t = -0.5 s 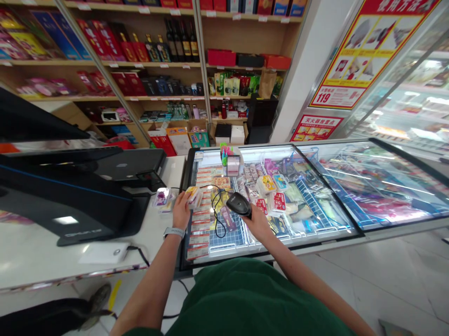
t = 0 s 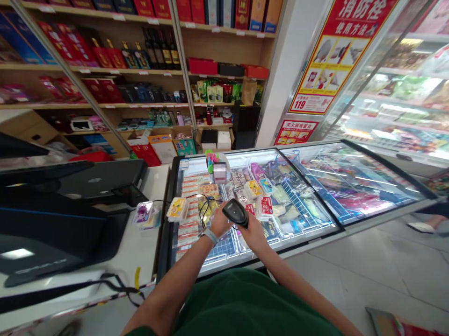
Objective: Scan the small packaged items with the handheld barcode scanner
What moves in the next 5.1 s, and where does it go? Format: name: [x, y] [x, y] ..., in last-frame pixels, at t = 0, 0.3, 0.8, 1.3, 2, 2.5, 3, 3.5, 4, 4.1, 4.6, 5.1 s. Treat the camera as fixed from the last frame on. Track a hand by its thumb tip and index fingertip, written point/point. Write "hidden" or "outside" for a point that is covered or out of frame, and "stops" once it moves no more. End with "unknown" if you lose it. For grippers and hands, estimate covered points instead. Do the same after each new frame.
black handheld barcode scanner: [236, 213] [243, 214] [241, 210] [232, 209] [232, 210] [232, 215] [233, 217] [247, 214] [245, 213] [245, 213] [242, 213] [232, 213]
small plastic box with red label: [250, 209] [240, 207] [223, 203] [206, 195] [206, 196] [177, 202] [178, 207] [174, 208] stops
small plastic box with red label: hidden hidden hidden hidden hidden [247, 211] [247, 211] [240, 210] [234, 208] [233, 207] [213, 203] [212, 201]

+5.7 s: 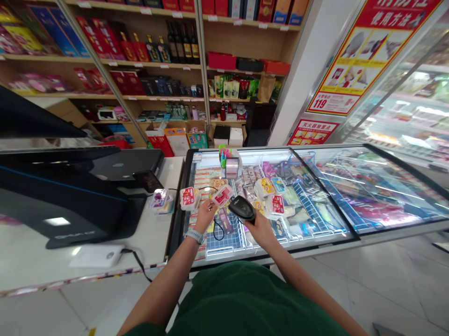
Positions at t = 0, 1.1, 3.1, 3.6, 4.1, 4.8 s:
black handheld barcode scanner: [242, 208] [241, 211] [257, 213] [251, 213] [243, 212] [242, 213]
small plastic box with red label: [222, 196] [190, 221] stops
small plastic box with yellow label: [259, 205] [259, 205] hidden [226, 196] stops
left hand: [219, 205]/[218, 202] [190, 228]/[194, 232] unknown
right hand: [244, 220]/[245, 212] [244, 223]/[244, 213] [259, 223]/[260, 216] [254, 225]/[255, 216] [247, 225]/[247, 217] [247, 226]/[247, 217]

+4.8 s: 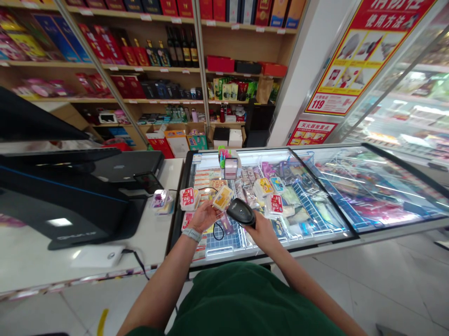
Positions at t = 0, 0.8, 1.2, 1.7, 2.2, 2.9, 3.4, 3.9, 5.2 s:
black handheld barcode scanner: [241, 212] [239, 215] [247, 214] [265, 211] [264, 208] [255, 208] [248, 208] [247, 207] [242, 216]
small plastic box with yellow label: [222, 198] [190, 222] [190, 221] [190, 221] [190, 221] [190, 221] [190, 221] [190, 221] hidden
small plastic box with yellow label: [265, 187] [265, 187] [265, 187] [265, 185] [257, 187] [226, 191] [223, 189] [223, 188] [189, 221]
left hand: [214, 201]/[220, 200] [193, 231]/[187, 218] [229, 215]/[225, 202] [268, 195]/[269, 185] [258, 191]/[259, 187] [226, 200]/[224, 198] [223, 199]/[219, 196] [222, 197]/[218, 193] [194, 229]/[195, 236]
right hand: [245, 224]/[245, 216] [245, 226]/[244, 218] [251, 227]/[251, 218] [266, 222]/[268, 215] [264, 219]/[266, 213] [256, 220]/[257, 213] [251, 220]/[252, 212] [251, 220]/[252, 213] [248, 227]/[248, 220]

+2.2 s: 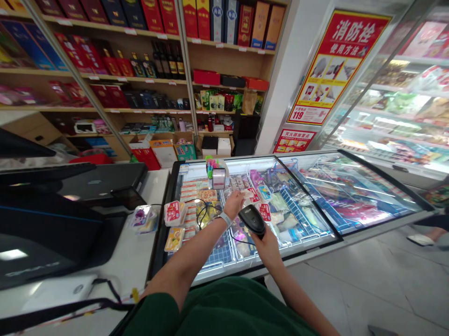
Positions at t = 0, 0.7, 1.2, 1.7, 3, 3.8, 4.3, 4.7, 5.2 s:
black handheld barcode scanner: [252, 219] [243, 220] [235, 220] [234, 220] [231, 228] [254, 224] [254, 223] [252, 221] [243, 219]
small plastic box with yellow label: [245, 197] [213, 204] [209, 202] [210, 201] [173, 240] stops
small plastic box with red label: [253, 195] [253, 195] [253, 195] [253, 195] [253, 195] [253, 195] [249, 195] [233, 195] [218, 202]
left hand: [246, 201]/[247, 197] [214, 214]/[211, 210] [211, 212]/[206, 209] [209, 210]/[205, 206] [179, 247]/[181, 255] [252, 206]/[256, 196] [247, 202]/[252, 197] [229, 197]/[230, 197] [216, 211]/[213, 207]
right hand: [252, 231]/[254, 224] [244, 232]/[245, 225] [239, 233]/[240, 224] [239, 233]/[240, 226] [236, 240]/[236, 233] [255, 236]/[256, 229] [255, 234]/[257, 229] [253, 232]/[255, 227] [244, 231]/[245, 225]

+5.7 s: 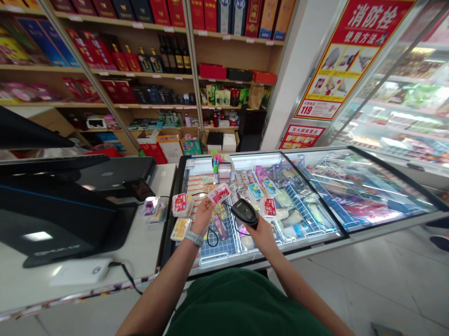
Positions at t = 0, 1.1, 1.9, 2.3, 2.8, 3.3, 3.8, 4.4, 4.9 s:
black handheld barcode scanner: [245, 212] [241, 213] [241, 214] [242, 214] [258, 214] [260, 216] [257, 215] [245, 215] [242, 214]
small plastic box with red label: [220, 194] [183, 227] stops
small plastic box with red label: [269, 207] [269, 207] [269, 207] [269, 207] [269, 207] [267, 206] [242, 205] [216, 200] [215, 199]
left hand: [217, 203]/[214, 199] [188, 235]/[187, 235] [187, 235]/[186, 243] [203, 233]/[201, 241] [269, 219]/[272, 211] [268, 220]/[271, 217] [237, 203]/[238, 205] [211, 207]/[211, 206] [211, 206]/[210, 205]
right hand: [247, 224]/[248, 216] [244, 225]/[245, 218] [244, 226]/[244, 217] [245, 226]/[245, 217] [258, 225]/[260, 217] [261, 225]/[262, 219] [258, 227]/[260, 220] [248, 228]/[249, 220] [246, 227]/[247, 219]

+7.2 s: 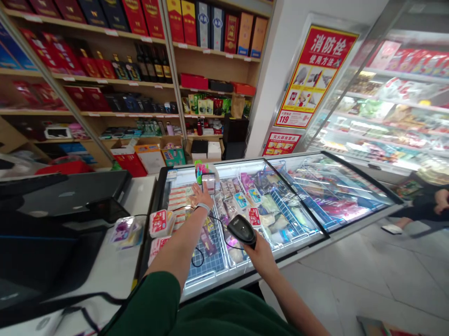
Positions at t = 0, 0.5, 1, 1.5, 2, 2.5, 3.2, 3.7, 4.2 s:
black handheld barcode scanner: [242, 230] [243, 229] [244, 232] [244, 232] [242, 231] [237, 231] [229, 226] [225, 223] [222, 226]
small plastic box with blue label: [241, 201] [241, 201] [241, 201] [240, 202] [231, 205] [216, 206] [204, 209] stops
left hand: [210, 199]/[204, 183] [210, 199]/[206, 184] [239, 212]/[237, 195] [239, 210]/[242, 203] [232, 209]/[237, 206] [210, 209]/[210, 208] [202, 220]/[202, 215] stops
right hand: [245, 243]/[245, 233] [246, 241]/[245, 232] [247, 244]/[247, 233] [247, 243]/[248, 235] [245, 243]/[246, 235] [240, 244]/[240, 233] [232, 240]/[232, 231] [230, 237]/[230, 231] [228, 240]/[227, 230]

